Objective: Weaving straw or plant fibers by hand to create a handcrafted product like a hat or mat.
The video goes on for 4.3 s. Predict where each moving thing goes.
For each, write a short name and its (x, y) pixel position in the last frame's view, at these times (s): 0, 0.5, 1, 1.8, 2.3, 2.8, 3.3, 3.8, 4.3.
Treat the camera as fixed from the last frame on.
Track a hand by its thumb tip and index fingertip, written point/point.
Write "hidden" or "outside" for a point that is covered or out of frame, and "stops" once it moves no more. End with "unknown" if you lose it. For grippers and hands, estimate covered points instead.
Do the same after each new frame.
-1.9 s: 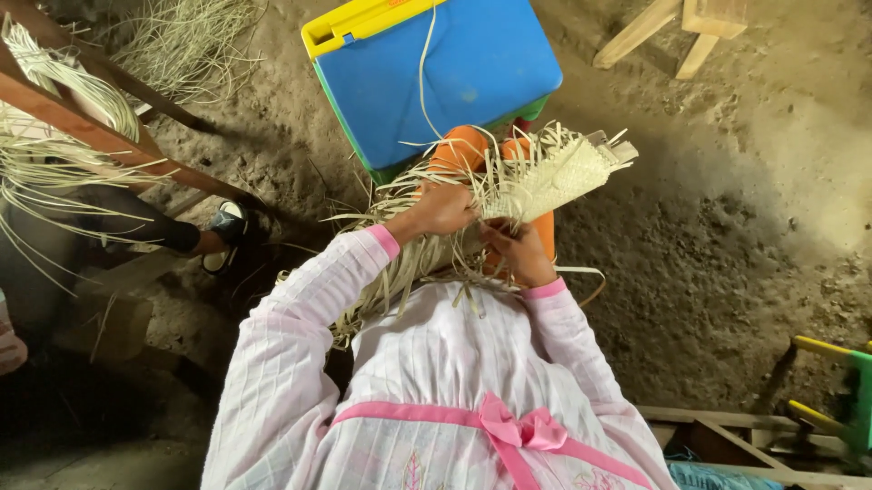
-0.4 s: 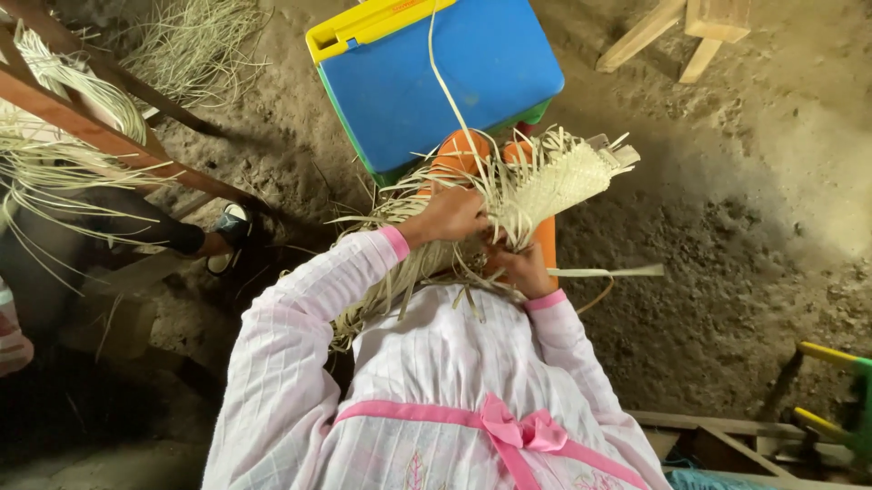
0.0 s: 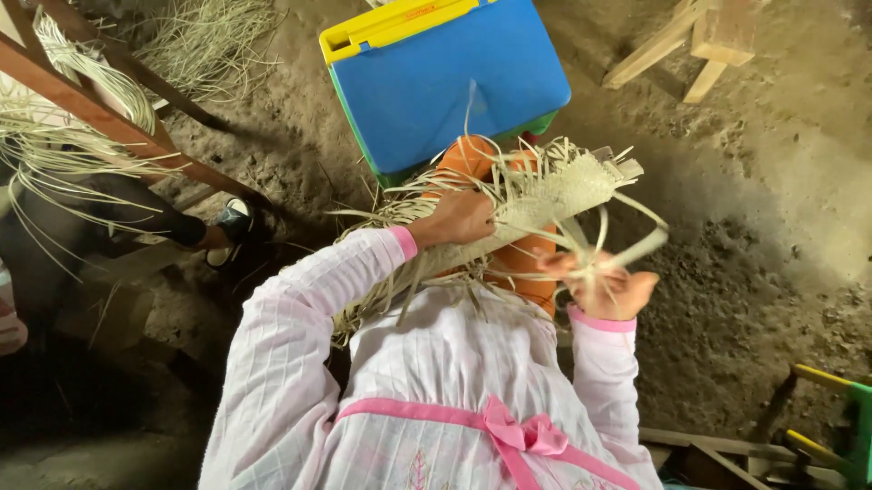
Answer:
partly woven straw piece: (485, 231) (489, 231) (473, 234) (482, 240) (474, 244) (467, 248) (460, 251) (460, 252) (468, 256)
left hand: (490, 226)/(477, 225) (474, 219)/(471, 222) (468, 209)/(467, 217) (631, 13)/outside unknown
right hand: (634, 274)/(562, 257) (866, 404)/(810, 321) (688, 344)/(702, 360) (657, 252)/(666, 260) (531, 253)/(528, 263) (562, 254)/(564, 252) (562, 227)/(562, 227) (581, 188)/(587, 201) (598, 200)/(592, 196)

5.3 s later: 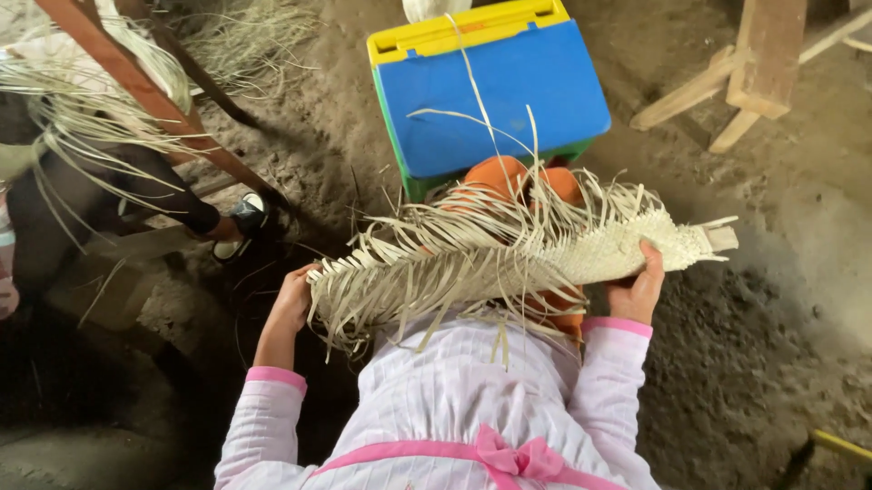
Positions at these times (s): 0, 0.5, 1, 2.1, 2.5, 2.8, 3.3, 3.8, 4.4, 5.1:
partly woven straw piece: (501, 267) (489, 275) (496, 266) (535, 254) (520, 252) (518, 254) (518, 255) (525, 253) (529, 253) (535, 250)
left hand: (321, 271)/(330, 273) (313, 262)/(318, 265) (414, 217)/(414, 208) (517, 231)/(504, 243) (512, 233)/(505, 247) (516, 234)/(500, 244) (508, 237)/(500, 247) (524, 226)/(507, 237) (521, 230)/(520, 234) (534, 232)/(536, 229)
right hand: (638, 240)/(629, 233) (637, 245)/(623, 239) (642, 244)/(628, 246) (556, 249)/(559, 246) (516, 256)/(518, 258) (528, 264)/(526, 263) (557, 249)/(544, 256) (561, 238)/(556, 236) (522, 286)/(529, 278) (546, 259)/(550, 255)

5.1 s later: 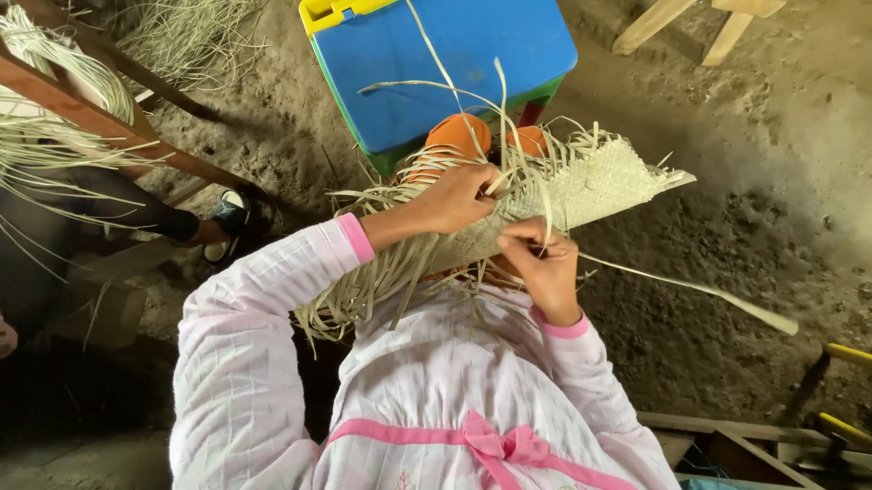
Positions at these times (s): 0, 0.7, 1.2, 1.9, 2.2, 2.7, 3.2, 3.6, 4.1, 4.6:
partly woven straw piece: (480, 229) (481, 229) (481, 225) (481, 225) (483, 225) (484, 224) (483, 226) (490, 223) (496, 221) (505, 221)
left hand: (489, 203)/(490, 199) (490, 212)/(483, 213) (499, 205)/(497, 201) (499, 206)/(496, 209) (490, 215)/(480, 218) (509, 203)/(503, 197) (510, 197)/(504, 194) (517, 208)/(503, 204) (541, 177)/(542, 170) (552, 138)/(554, 128)
right hand: (495, 235)/(499, 230) (479, 265)/(482, 252) (488, 247)/(490, 238) (502, 250)/(507, 243) (481, 264)/(489, 251) (510, 262)/(515, 254) (533, 209)/(531, 214) (544, 231)/(546, 224) (517, 286)/(511, 278) (540, 313)/(520, 287)

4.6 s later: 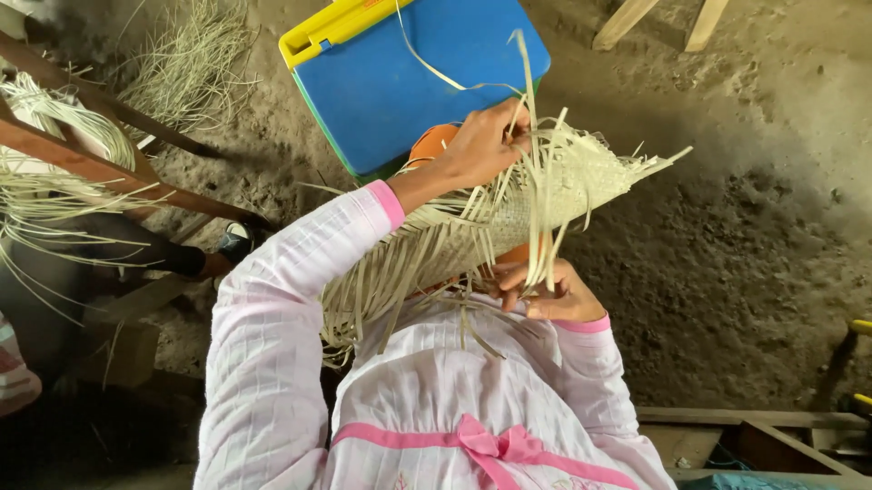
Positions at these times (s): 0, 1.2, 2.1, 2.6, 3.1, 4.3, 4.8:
partly woven straw piece: (484, 226) (473, 238) (462, 239) (461, 240) (465, 237) (456, 236) (457, 235)
right hand: (524, 314)/(503, 290) (599, 369)/(588, 342) (644, 289)/(661, 301) (494, 213)/(494, 207) (501, 204)/(499, 200) (484, 224)/(494, 186) (481, 223)/(497, 188)

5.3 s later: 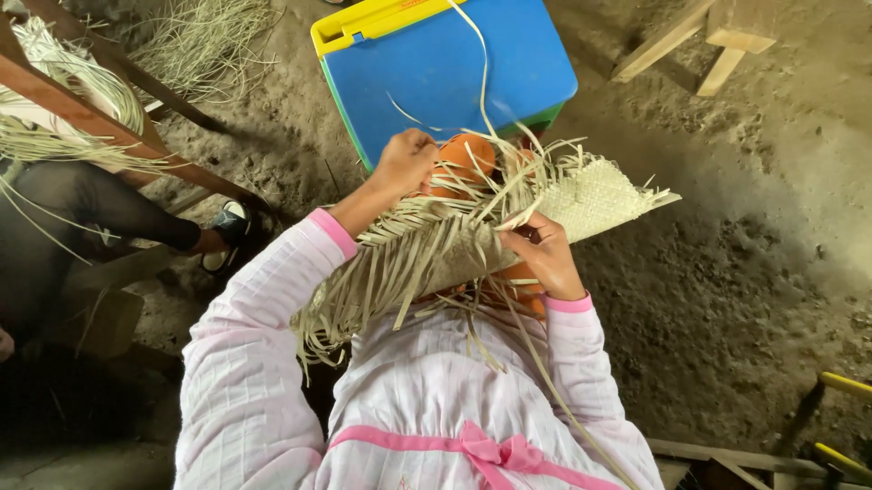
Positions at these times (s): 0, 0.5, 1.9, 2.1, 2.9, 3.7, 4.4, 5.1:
partly woven straw piece: (471, 242) (463, 252) (463, 248) (462, 249) (470, 248) (463, 250) (469, 256) (476, 261)
left hand: (436, 150)/(437, 152) (387, 128)/(397, 121) (481, 176)/(468, 169) (395, 136)/(388, 138) (467, 196)/(462, 173) (360, 205)/(357, 211) (295, 284)/(308, 282) (278, 324)/(284, 307)
right hand: (497, 232)/(500, 224) (543, 179)/(563, 155) (464, 176)/(457, 176) (467, 177)/(460, 173) (545, 214)/(543, 218) (574, 233)/(569, 247) (593, 224)/(585, 216) (603, 236)/(588, 202)

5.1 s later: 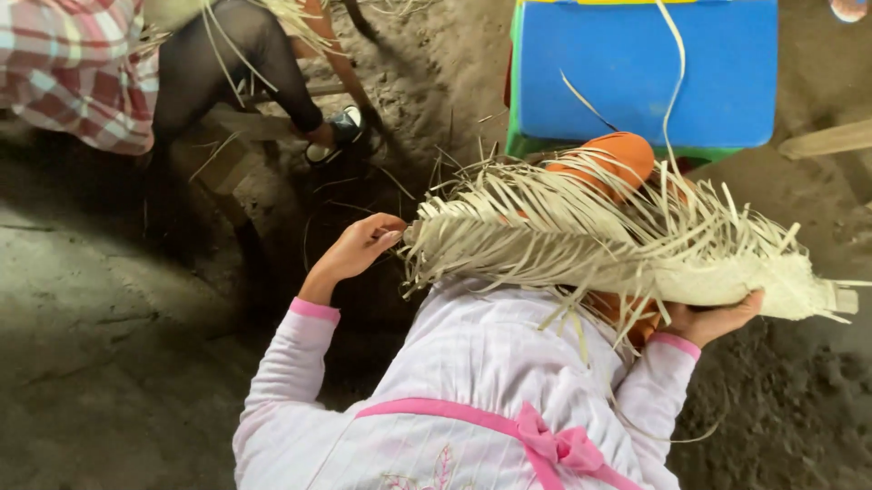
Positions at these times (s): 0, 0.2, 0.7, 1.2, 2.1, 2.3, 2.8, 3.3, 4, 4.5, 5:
partly woven straw piece: (613, 259) (606, 260) (597, 255) (592, 267) (595, 270) (593, 270) (593, 271) (590, 272) (608, 246) (615, 236) (599, 237)
left hand: (398, 235)/(404, 224) (401, 250)/(407, 230) (424, 252)/(417, 260) (433, 265)/(424, 265) (402, 281)/(415, 246) (398, 285)/(412, 250) (395, 269)/(412, 244) (409, 241)/(415, 243) (414, 217)/(421, 220) (414, 201)/(412, 214) (408, 214)/(412, 223)
right hand: (757, 289)/(747, 251) (747, 284)/(736, 247) (716, 274)/(702, 250) (737, 270)/(711, 252) (758, 289)/(745, 255) (740, 275)/(728, 246) (748, 280)/(729, 258) (767, 287)/(738, 246) (812, 262)/(759, 217) (831, 262)/(788, 225) (767, 263)/(713, 243)

